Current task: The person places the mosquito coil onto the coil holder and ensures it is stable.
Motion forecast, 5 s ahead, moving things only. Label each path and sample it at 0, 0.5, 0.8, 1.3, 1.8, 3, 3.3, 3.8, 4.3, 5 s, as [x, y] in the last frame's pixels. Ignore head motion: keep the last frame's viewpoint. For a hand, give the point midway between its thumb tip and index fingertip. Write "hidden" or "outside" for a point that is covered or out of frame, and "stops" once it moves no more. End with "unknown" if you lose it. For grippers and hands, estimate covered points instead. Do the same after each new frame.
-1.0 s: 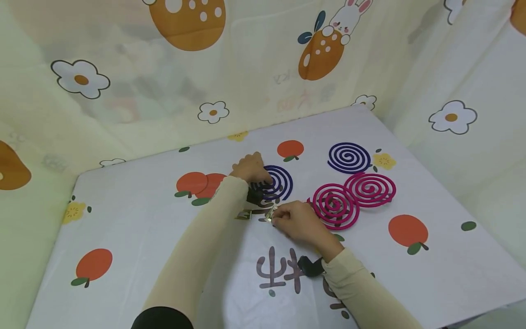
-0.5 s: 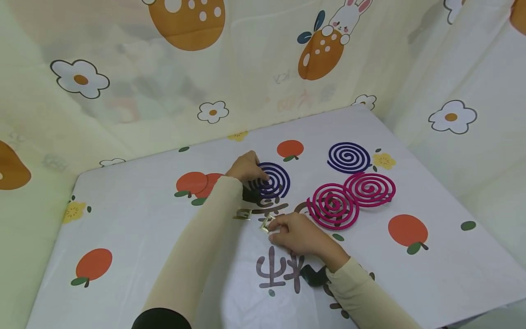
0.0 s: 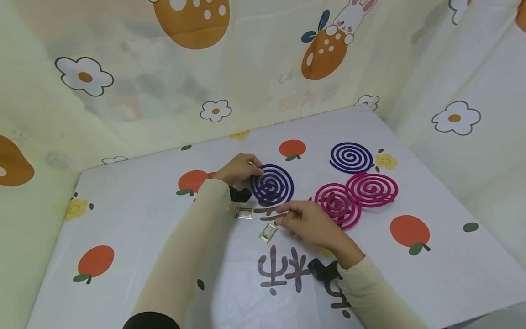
purple mosquito coil: [272, 186] [275, 190] [278, 197] [274, 215] [278, 228] [281, 235] stops
left hand: [271, 171] [277, 173] [280, 178] [274, 198] [260, 217] [269, 249] [274, 254] unknown
right hand: [285, 216] [298, 172] [294, 184] [290, 200] [292, 212] [295, 218] stops

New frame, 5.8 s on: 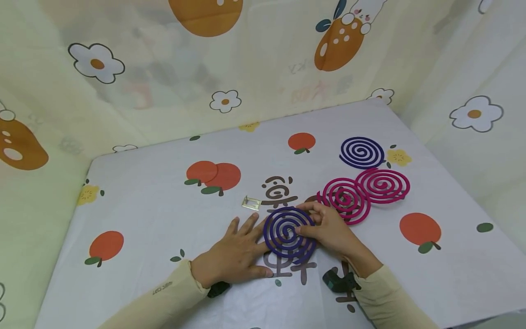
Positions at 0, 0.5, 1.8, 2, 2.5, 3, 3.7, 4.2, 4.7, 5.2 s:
purple mosquito coil: [289, 232] [290, 232] [292, 218] [291, 214] [286, 199] [282, 186] [280, 176] stops
left hand: [286, 251] [278, 235] [286, 221] [286, 216] [282, 201] [279, 188] [277, 179] [276, 176] [277, 173] unknown
right hand: [303, 217] [307, 217] [316, 219] [315, 215] [306, 201] [301, 190] [297, 182] [298, 179] [299, 174] [309, 159]

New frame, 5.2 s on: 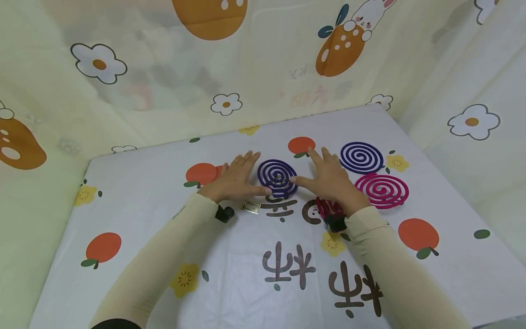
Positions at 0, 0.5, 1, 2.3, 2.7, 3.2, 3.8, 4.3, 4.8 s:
purple mosquito coil: [362, 157] [362, 157] [360, 157] [358, 161] [361, 151] [370, 136] [379, 127] [373, 134] [337, 159]
small metal coil holder: [251, 207] [251, 207] [251, 207] [280, 226] stops
right hand: [310, 163] [358, 146] [377, 160] [378, 165] [380, 149] [390, 141] [396, 136] [396, 137] [363, 155]

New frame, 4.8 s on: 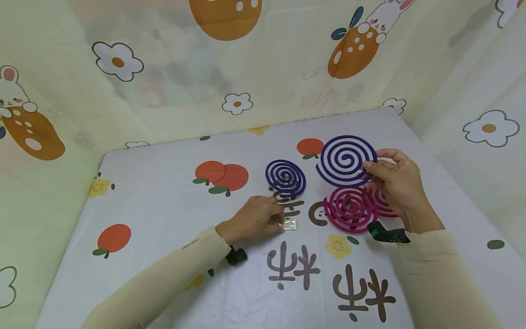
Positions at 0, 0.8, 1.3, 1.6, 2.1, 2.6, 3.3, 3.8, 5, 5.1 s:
purple mosquito coil: [347, 161] [296, 205] [289, 217] [287, 219] [286, 220] stops
left hand: [291, 225] [285, 239] [285, 240] unknown
right hand: [374, 158] [318, 188] [305, 197] [303, 199] [300, 203] [299, 203] [298, 205] stops

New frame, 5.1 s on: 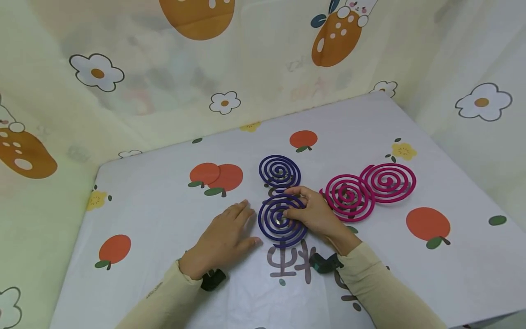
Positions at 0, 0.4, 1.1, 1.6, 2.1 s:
left hand: [269, 225] [284, 226] [285, 224] [282, 221] unknown
right hand: [292, 202] [293, 202] [300, 204] [350, 184] unknown

